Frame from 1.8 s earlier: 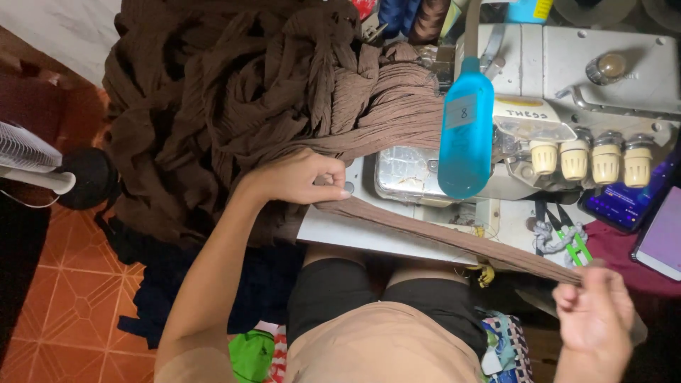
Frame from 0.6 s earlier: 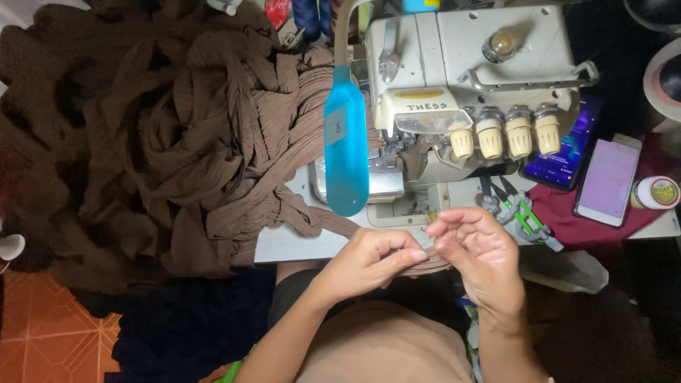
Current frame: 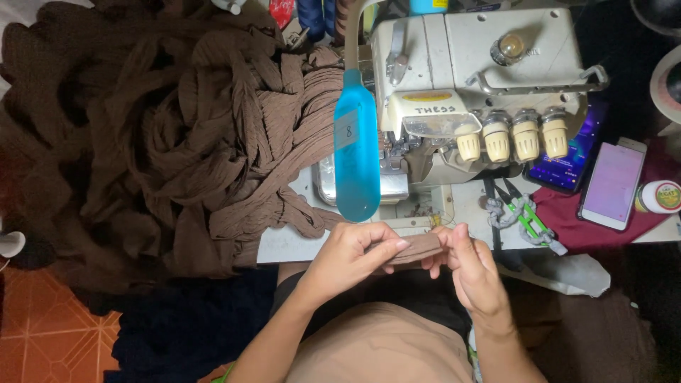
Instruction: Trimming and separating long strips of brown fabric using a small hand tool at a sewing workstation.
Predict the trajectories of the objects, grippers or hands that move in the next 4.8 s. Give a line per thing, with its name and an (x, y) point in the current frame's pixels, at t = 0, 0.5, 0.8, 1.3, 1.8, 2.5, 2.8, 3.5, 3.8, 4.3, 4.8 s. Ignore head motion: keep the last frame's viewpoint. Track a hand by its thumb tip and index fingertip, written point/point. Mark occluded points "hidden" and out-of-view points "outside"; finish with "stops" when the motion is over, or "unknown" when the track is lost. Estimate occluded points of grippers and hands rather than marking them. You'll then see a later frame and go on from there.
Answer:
green-handled thread snips: (525, 216) (525, 216) (525, 216) (525, 216) (525, 216) (524, 206) (548, 214) (414, 202) (440, 218) (480, 241) (485, 296)
long brown fabric strips: (415, 249) (403, 237) (384, 183) (389, 176) (395, 165) (363, 123) (314, 125) (324, 134) (329, 142) (333, 203) (352, 286)
left hand: (400, 240)/(398, 258) (393, 238)/(392, 238) (360, 181)/(350, 193) (377, 207)/(396, 185) (378, 202)/(392, 167) (378, 171)/(378, 129) (361, 167)/(347, 133) (342, 173)/(339, 162) (339, 174)/(339, 172) (354, 210)/(338, 210) (398, 331)/(390, 317)
right hand: (463, 223)/(428, 253) (417, 225)/(420, 249) (385, 177)/(406, 205) (420, 176)/(424, 174) (428, 180)/(404, 174) (525, 216)/(536, 200) (542, 233)/(557, 213) (414, 221)/(416, 188) (400, 204)/(401, 196) (474, 255)/(481, 220) (466, 282)/(481, 269)

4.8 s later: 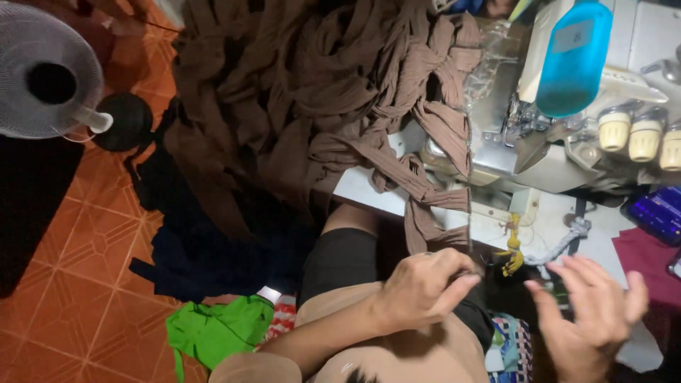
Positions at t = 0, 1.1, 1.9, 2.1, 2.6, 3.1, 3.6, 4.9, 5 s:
green-handled thread snips: (555, 293) (456, 231) (513, 242) (498, 229) (448, 205) (462, 189) (455, 177) (455, 133) (452, 130)
long brown fabric strips: (438, 229) (424, 206) (424, 210) (414, 210) (414, 197) (405, 190) (412, 174) (402, 141) (403, 140)
left hand: (472, 280)/(466, 267) (439, 238)/(443, 205) (437, 212)/(435, 216) (428, 213)/(427, 207) (422, 210)/(417, 203) (415, 193)/(411, 191) (421, 184)/(423, 141) (402, 141)/(412, 132) (401, 144)/(412, 131)
right hand: (538, 275)/(560, 266) (446, 237)/(463, 215) (485, 239)/(512, 224) (470, 234)/(491, 218) (438, 213)/(458, 197) (449, 195)/(466, 185) (441, 181)/(461, 166) (452, 146)/(464, 133) (445, 141)/(457, 126)

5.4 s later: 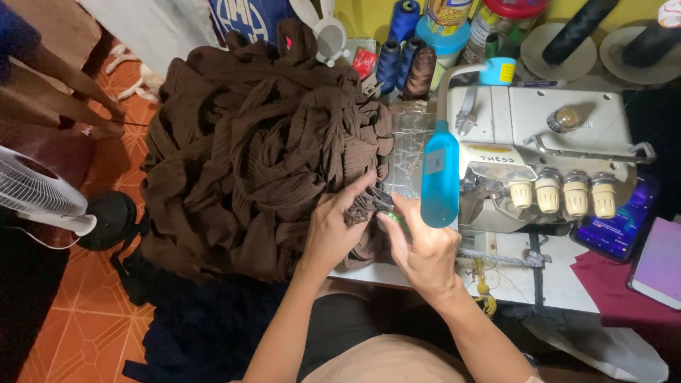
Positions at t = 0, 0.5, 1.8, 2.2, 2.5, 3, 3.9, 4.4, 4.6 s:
green-handled thread snips: (388, 210) (398, 212) (398, 241) (416, 257) (404, 255) (412, 277) (435, 268) (407, 299) (405, 288)
long brown fabric strips: (360, 207) (345, 203) (357, 234) (359, 256) (362, 272) (378, 268) (345, 296) (365, 299) (366, 297)
left hand: (373, 211)/(367, 181) (362, 198)/(352, 199) (374, 245)/(370, 218) (361, 254)/(371, 238) (367, 268)/(375, 256) (388, 266)/(379, 249) (360, 295)/(357, 289) (368, 295)/(372, 286) (373, 289)/(376, 278)
right hand: (384, 215)/(391, 202) (393, 215)/(402, 202) (388, 240)/(404, 224) (402, 253)/(414, 240) (393, 253)/(409, 238) (409, 282)/(422, 268) (411, 258)/(408, 247) (399, 300)/(410, 278) (401, 294)/(415, 274)

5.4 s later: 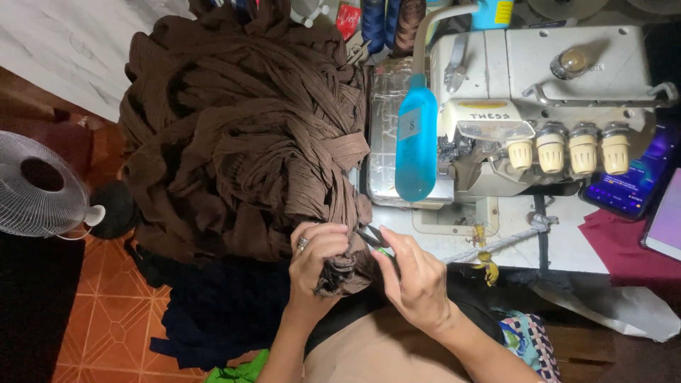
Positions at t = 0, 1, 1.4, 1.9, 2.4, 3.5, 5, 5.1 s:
green-handled thread snips: (381, 246) (386, 256) (402, 243) (394, 249) (398, 274) (377, 261) (428, 246) (408, 246)
long brown fabric strips: (338, 268) (339, 268) (318, 269) (220, 284) (350, 291) (327, 291) (262, 214) (283, 240)
left hand: (348, 254)/(346, 247) (345, 253)/(348, 252) (327, 253)/(332, 254) (191, 313)/(183, 290) (347, 278)/(359, 261) (338, 288)/(345, 271) (298, 214)/(299, 197) (293, 233)/(295, 219)
right hand: (378, 249)/(386, 229) (381, 259)/(391, 243) (382, 244)/(395, 221) (388, 248)/(382, 233) (372, 276)/(376, 259) (372, 258)/(376, 247) (410, 245)/(422, 227) (391, 246)/(406, 229)

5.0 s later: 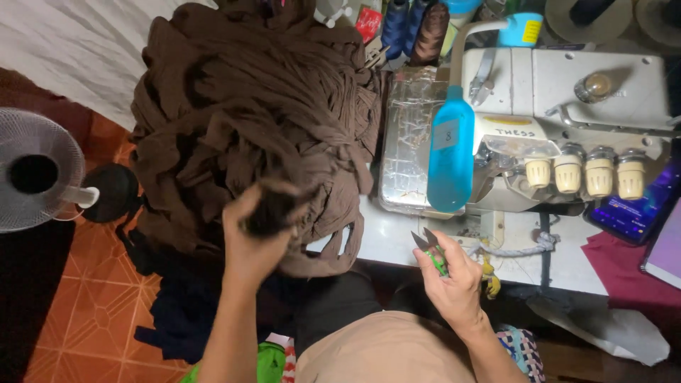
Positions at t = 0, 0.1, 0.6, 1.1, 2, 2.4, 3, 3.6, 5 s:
green-handled thread snips: (434, 253) (415, 252) (435, 263) (382, 265) (359, 253) (371, 264) (376, 259) (386, 279) (368, 234)
long brown fabric strips: (275, 210) (295, 238) (342, 188) (276, 278) (308, 293) (300, 290) (323, 266) (327, 294) (317, 222)
left hand: (310, 212)/(314, 196) (305, 231)/(309, 218) (350, 174)/(360, 172) (307, 272)/(297, 267) (329, 290)/(325, 287) (325, 281)/(318, 278) (339, 259)/(338, 258) (334, 300)/(332, 284) (339, 220)/(334, 228)
right hand: (417, 251)/(430, 234) (398, 251)/(414, 235) (414, 246)/(416, 243) (364, 277)/(378, 247) (355, 257)/(354, 243) (367, 269)/(370, 249) (376, 270)/(378, 286) (356, 269)/(358, 270) (352, 240)/(357, 224)

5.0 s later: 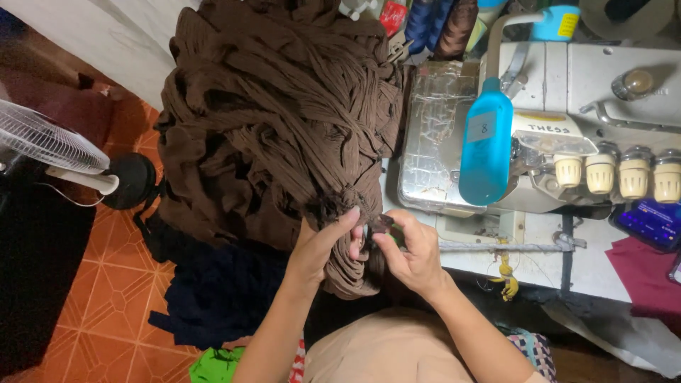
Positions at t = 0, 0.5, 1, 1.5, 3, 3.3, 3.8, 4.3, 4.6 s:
green-handled thread snips: (389, 227) (418, 231) (435, 245) (397, 244) (377, 223) (414, 234) (434, 247) (385, 263) (345, 258)
long brown fabric strips: (340, 213) (306, 222) (353, 174) (322, 228) (326, 239) (234, 273) (380, 160) (288, 295) (301, 303)
left hand: (362, 211)/(356, 219) (332, 225)/(316, 219) (362, 188)/(369, 184) (347, 237)/(347, 231) (337, 251)/(332, 226) (322, 211)/(322, 213) (380, 162)/(381, 154) (308, 291)/(300, 278) (313, 304)/(316, 290)
right hand: (373, 233)/(379, 217) (407, 233)/(405, 226) (422, 245)/(426, 233) (389, 246)/(394, 233) (372, 225)/(376, 217) (400, 235)/(407, 225) (418, 248)/(427, 234) (368, 272)/(379, 242) (347, 263)/(348, 244)

